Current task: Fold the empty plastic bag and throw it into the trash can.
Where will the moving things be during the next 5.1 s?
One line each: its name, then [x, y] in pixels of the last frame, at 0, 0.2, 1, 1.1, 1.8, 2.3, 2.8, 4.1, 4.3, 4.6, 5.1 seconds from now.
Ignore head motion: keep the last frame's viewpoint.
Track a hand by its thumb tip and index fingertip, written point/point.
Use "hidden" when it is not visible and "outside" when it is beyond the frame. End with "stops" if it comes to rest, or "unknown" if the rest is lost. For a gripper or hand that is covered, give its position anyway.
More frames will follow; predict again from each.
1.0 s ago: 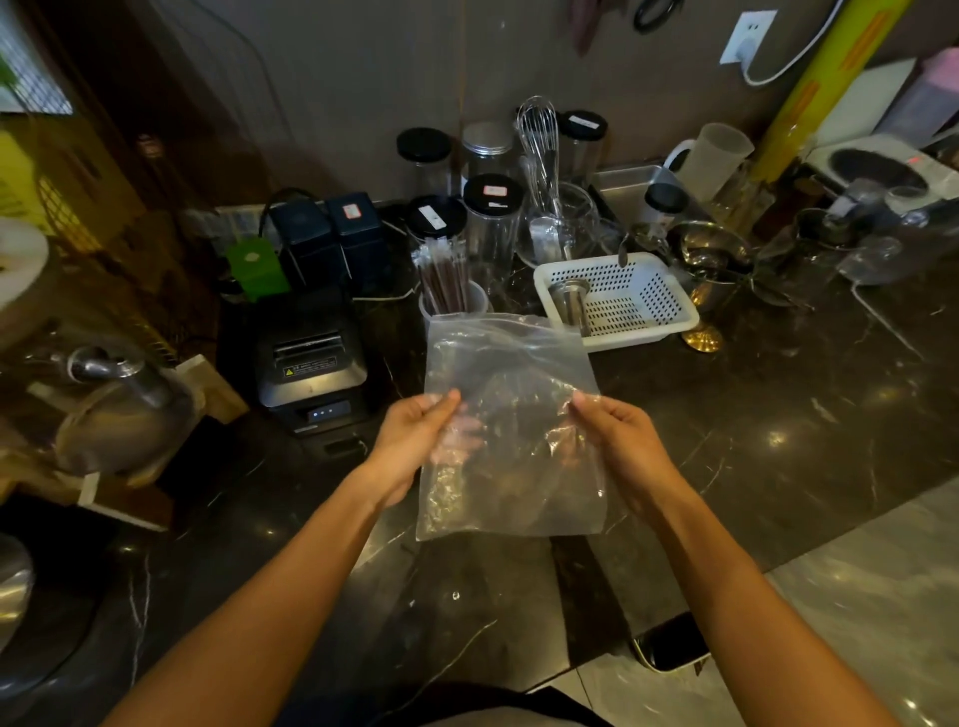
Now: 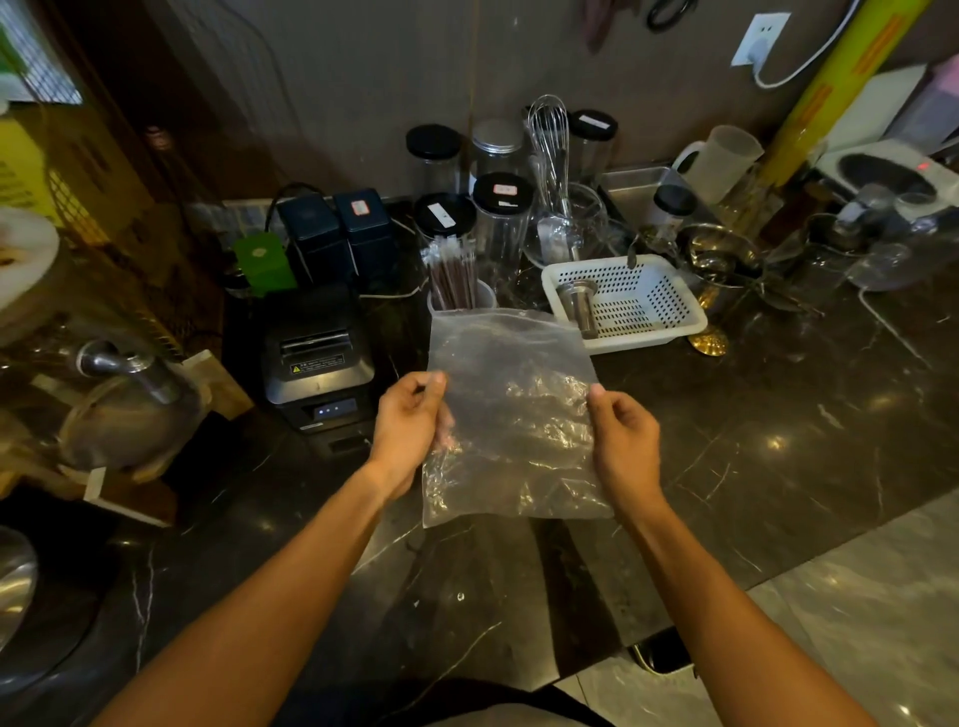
clear plastic bag: [514, 417] [518, 430] [524, 422] [526, 413] [500, 436] [513, 420] [511, 414] [536, 459] [533, 457] [550, 457] [650, 520]
left hand: [439, 379]/[447, 383] [449, 380]/[431, 347] [464, 411]/[468, 375] [462, 408]/[470, 392] [469, 382]/[469, 365] [466, 393]/[458, 385] [480, 385]/[484, 374] [480, 420]/[503, 426] [483, 422]/[497, 432] [505, 409]/[526, 395] [608, 508]/[617, 501]
right hand: [596, 386]/[584, 399] [593, 393]/[593, 374] [588, 397]/[585, 365] [586, 397]/[582, 367] [557, 434]/[556, 432] [573, 439]/[568, 438] [556, 399]/[549, 411] [586, 437]/[577, 429] [596, 417]/[570, 421] [594, 465]/[582, 464] [691, 538]/[688, 541]

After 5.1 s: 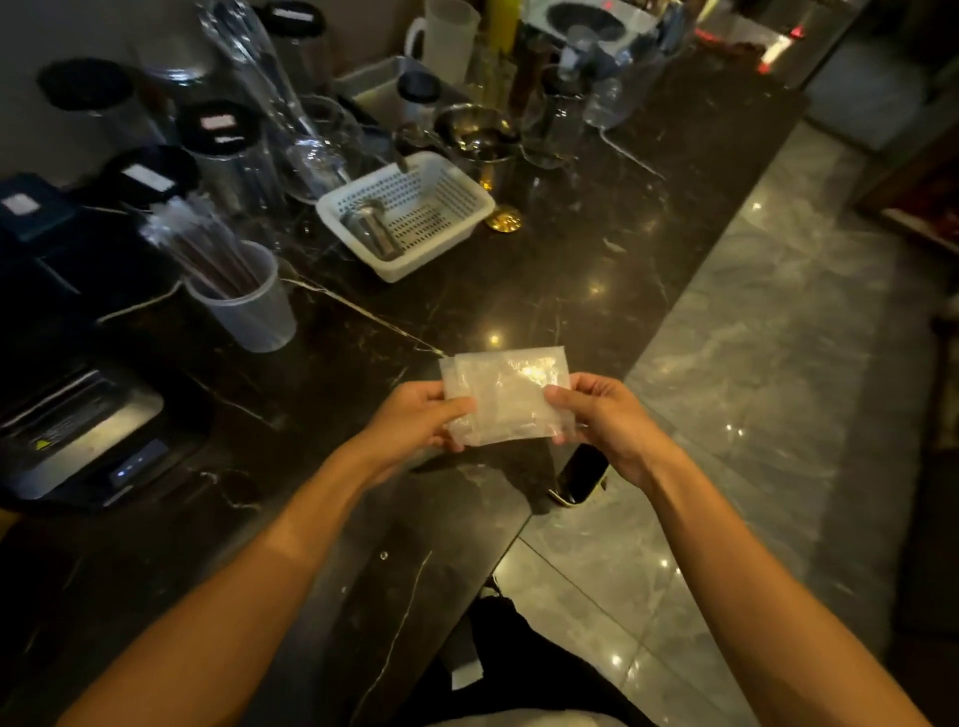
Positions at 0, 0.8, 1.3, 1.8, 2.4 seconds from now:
clear plastic bag: [508, 396] [684, 393] [633, 452] [594, 454] [591, 442]
left hand: [470, 404]/[477, 395] [673, 409]/[659, 395] [616, 462]/[611, 467] [583, 464]/[571, 469] [592, 455]/[576, 447]
right hand: [545, 392]/[544, 396] [712, 410]/[711, 405] [655, 461]/[656, 462] [618, 466]/[612, 463] [611, 456]/[611, 451]

